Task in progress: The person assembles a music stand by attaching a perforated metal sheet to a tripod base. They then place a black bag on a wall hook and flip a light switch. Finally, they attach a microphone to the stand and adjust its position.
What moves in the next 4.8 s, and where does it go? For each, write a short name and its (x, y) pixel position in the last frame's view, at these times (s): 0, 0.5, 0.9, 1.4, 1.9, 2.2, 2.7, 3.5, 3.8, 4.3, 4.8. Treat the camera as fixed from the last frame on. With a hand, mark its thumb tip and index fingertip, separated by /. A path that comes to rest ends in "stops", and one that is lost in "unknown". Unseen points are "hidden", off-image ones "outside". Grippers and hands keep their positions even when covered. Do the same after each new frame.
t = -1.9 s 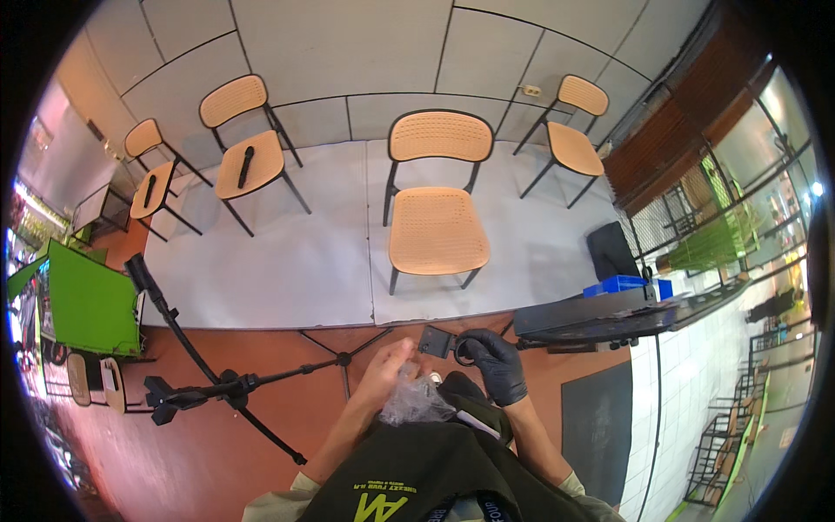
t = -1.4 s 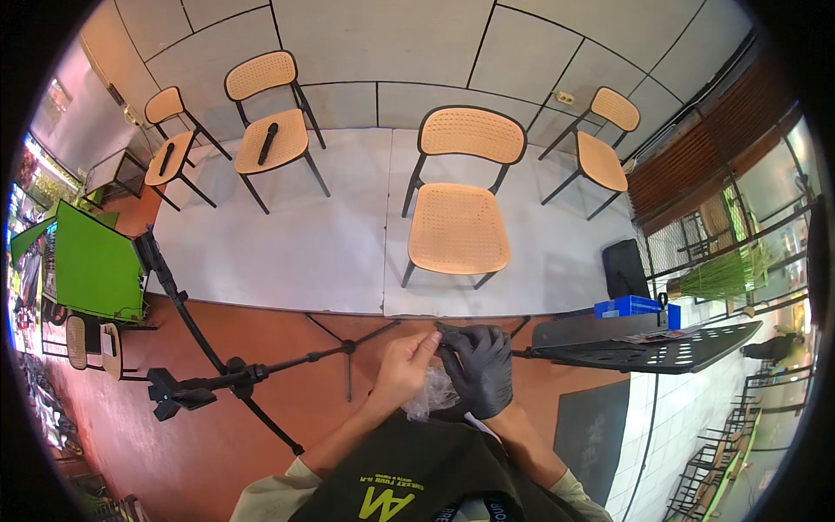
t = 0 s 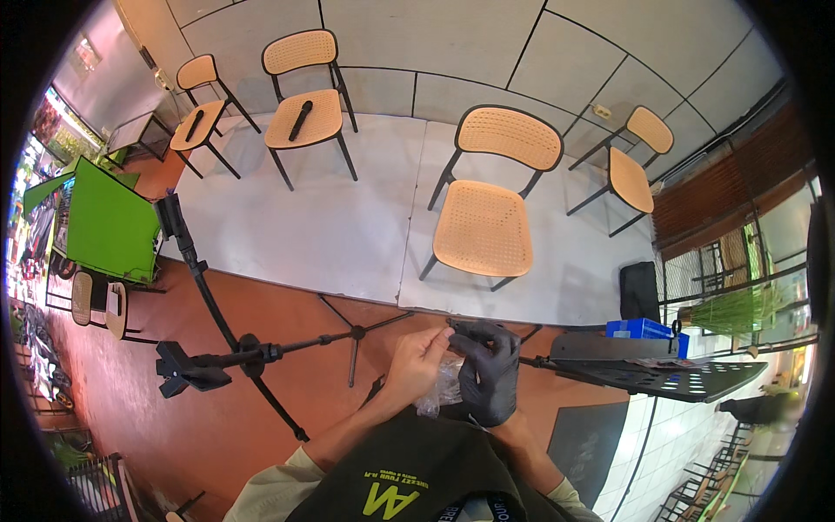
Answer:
black clamp-on microphone holder: (463, 326) (467, 325) (467, 326) (464, 325) (472, 322) (473, 319) (476, 321) (474, 323) (476, 322) (488, 326) (494, 329)
left hand: (449, 332)/(454, 341) (450, 333)/(453, 341) (449, 334)/(455, 340) (448, 335)/(453, 340) (448, 341)/(453, 340) (451, 342)/(455, 338) (451, 343)/(455, 340) (449, 346)/(454, 343) (449, 345)/(454, 343) (459, 347)/(465, 345) (466, 348)/(472, 346)
right hand: (472, 362)/(463, 330) (464, 358)/(463, 331) (459, 355)/(461, 331) (457, 357)/(459, 335) (458, 355)/(460, 335) (459, 352)/(464, 329) (463, 352)/(466, 331) (462, 351)/(463, 332) (463, 353)/(464, 329) (472, 351)/(475, 336) (478, 359)/(481, 341)

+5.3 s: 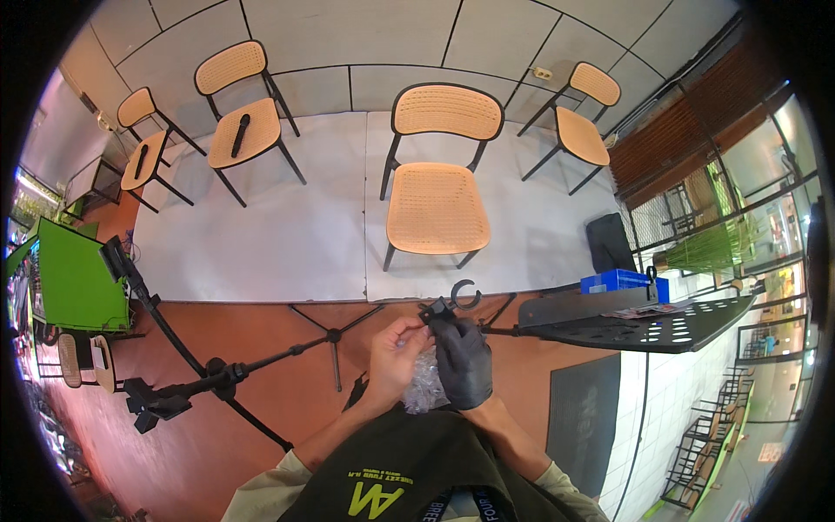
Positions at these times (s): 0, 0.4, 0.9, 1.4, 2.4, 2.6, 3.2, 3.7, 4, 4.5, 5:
black clamp-on microphone holder: (446, 304) (447, 303) (460, 306) (483, 304) (538, 297) (538, 298) (527, 297) (521, 286) (517, 279) hidden hidden
clear bubble wrap bag: (424, 385) (425, 387) (441, 353) (456, 370) (494, 347) (494, 348) (484, 343) (481, 336) (481, 330) stops
left hand: (426, 330)/(430, 328) (426, 332)/(432, 328) (439, 334)/(436, 322) (468, 328)/(465, 314) (529, 314)/(525, 298) (527, 314)/(524, 296) (527, 313)/(513, 302) (520, 301)/(508, 303) (522, 298)/(512, 300) (516, 295)/(515, 294) (519, 295)/(517, 293)
right hand: (441, 342)/(438, 323) (440, 335)/(439, 322) (462, 327)/(455, 319) (483, 324)/(477, 315) (488, 380)/(487, 372) (482, 383)/(484, 373) (506, 342)/(500, 333) (501, 323)/(495, 319) (513, 312)/(512, 300) (513, 308)/(513, 301) (510, 296)/(508, 289)

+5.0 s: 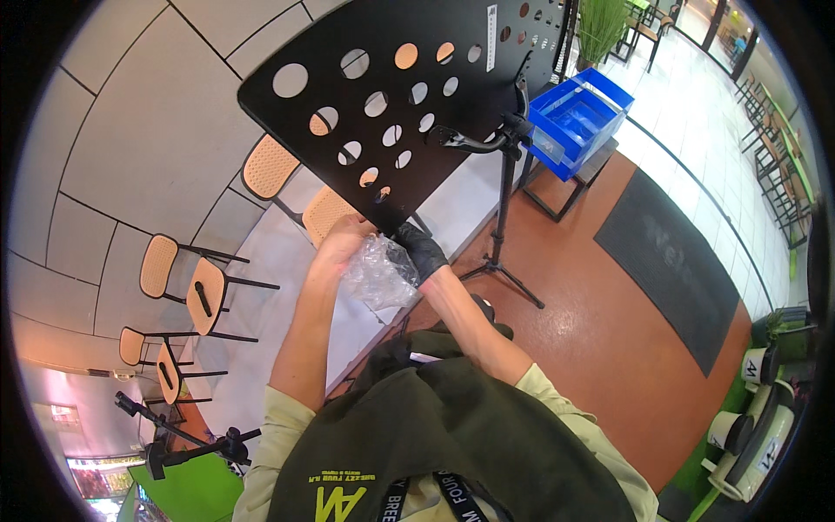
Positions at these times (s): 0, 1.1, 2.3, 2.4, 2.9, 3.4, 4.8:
clear bubble wrap bag: (380, 274) (393, 279) stops
left hand: (384, 215)/(388, 214) (400, 219)/(398, 231) (402, 223)/(396, 237) (402, 225)/(396, 237) (402, 226)/(396, 236) stops
right hand: (396, 222)/(388, 219) (409, 222)/(401, 215) (413, 221)/(405, 217) (417, 222)/(408, 218) (416, 223)/(405, 220) (417, 229)/(405, 228) (413, 229)/(404, 228)

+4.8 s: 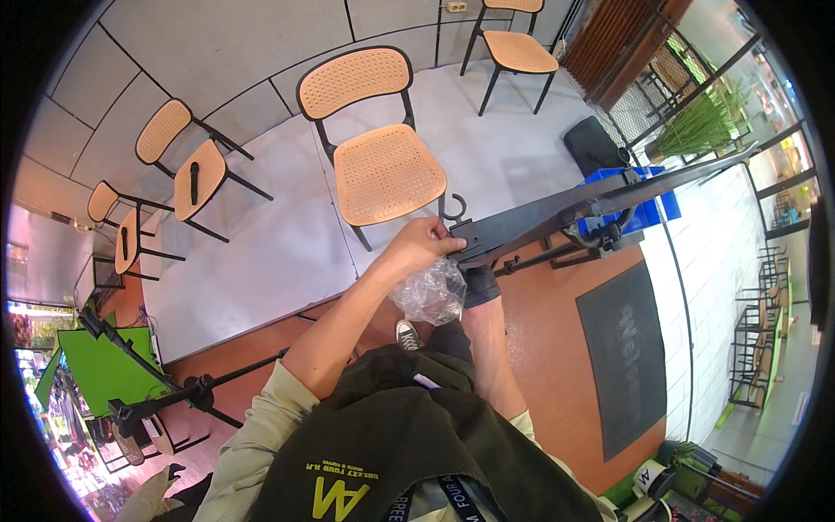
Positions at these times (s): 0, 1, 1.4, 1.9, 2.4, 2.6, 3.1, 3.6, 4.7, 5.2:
right hand: (465, 248)/(455, 240) (466, 248)/(455, 236) (471, 246)/(458, 237) (472, 249)/(466, 234) (467, 243)/(457, 232) (467, 246)/(457, 236) (469, 243)/(459, 237) (465, 242)/(456, 238) (474, 249)/(461, 236) (484, 246)/(462, 236)

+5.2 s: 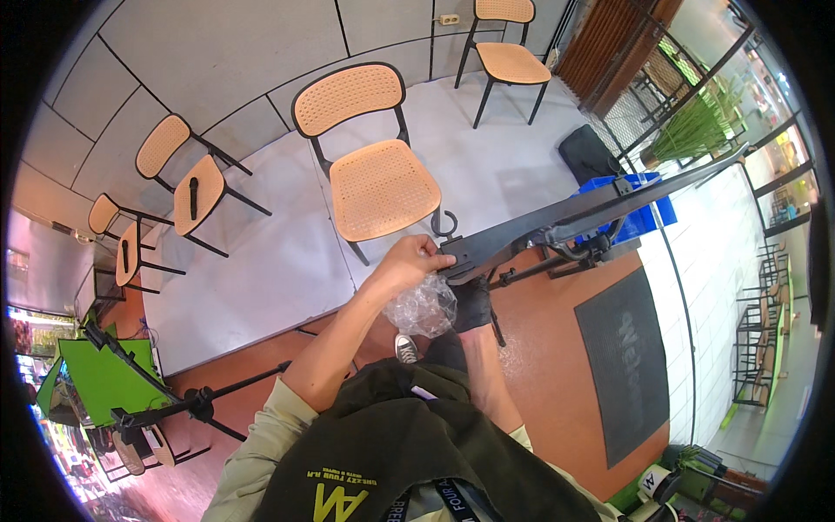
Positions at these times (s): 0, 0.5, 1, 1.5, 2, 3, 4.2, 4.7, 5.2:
black clamp-on microphone holder: (449, 239) (448, 239) (447, 237) (450, 238) (450, 239) (449, 239) (458, 252) (416, 245) hidden
clear bubble wrap bag: (420, 307) (421, 307) (421, 306) (422, 306) (422, 307) (421, 306) (421, 317) (408, 318) (396, 316)
left hand: (452, 256)/(434, 259) (452, 257)/(433, 259) (453, 257)/(434, 259) (454, 256)/(435, 258) (453, 257)/(435, 258) (451, 257)/(432, 259) (453, 259)/(446, 275) (426, 258)/(417, 267) (393, 272)/(402, 253)
right hand: (476, 260)/(454, 251) (479, 259)/(457, 248) (477, 262)/(456, 250) (481, 261)/(462, 249) (479, 259)/(461, 247) (456, 262)/(443, 251) (456, 293)/(451, 278) (427, 285)/(429, 268) (419, 279)/(425, 265)

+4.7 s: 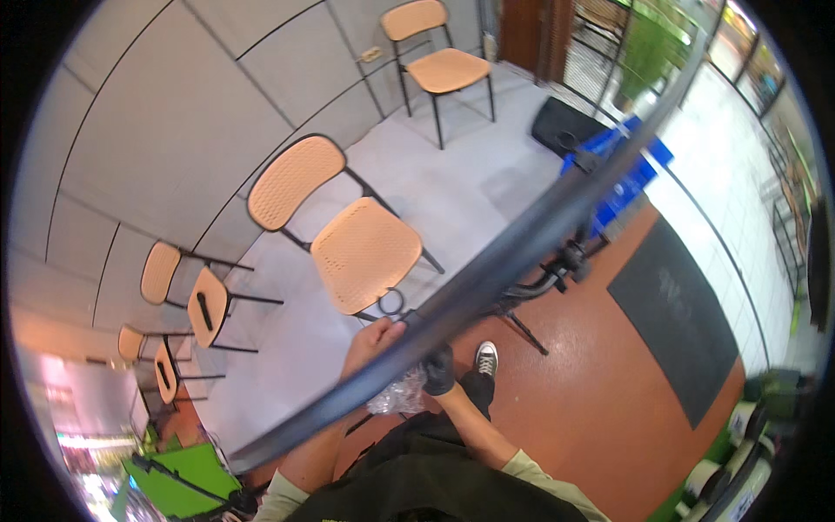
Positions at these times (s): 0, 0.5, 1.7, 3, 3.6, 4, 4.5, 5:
black clamp-on microphone holder: (398, 309) hidden (420, 303) (456, 311) (429, 299) hidden hidden hidden
clear bubble wrap bag: (398, 393) (388, 393) (403, 396) (419, 390) (434, 420) (496, 411) (597, 381) (673, 309)
left hand: (396, 331)/(394, 340) (374, 351)/(375, 331) (413, 336)/(404, 343) (426, 338)/(418, 341) (420, 390)/(433, 384) (492, 410)/(500, 389) (598, 360)/(604, 365) (672, 291)/(674, 292)
right hand: (414, 350)/(410, 334) (404, 347)/(404, 334) (428, 331)/(420, 320) (452, 322)/(450, 306) (441, 414)/(437, 390) (511, 405)/(506, 387) (651, 403)/(648, 392) (688, 320)/(685, 300)

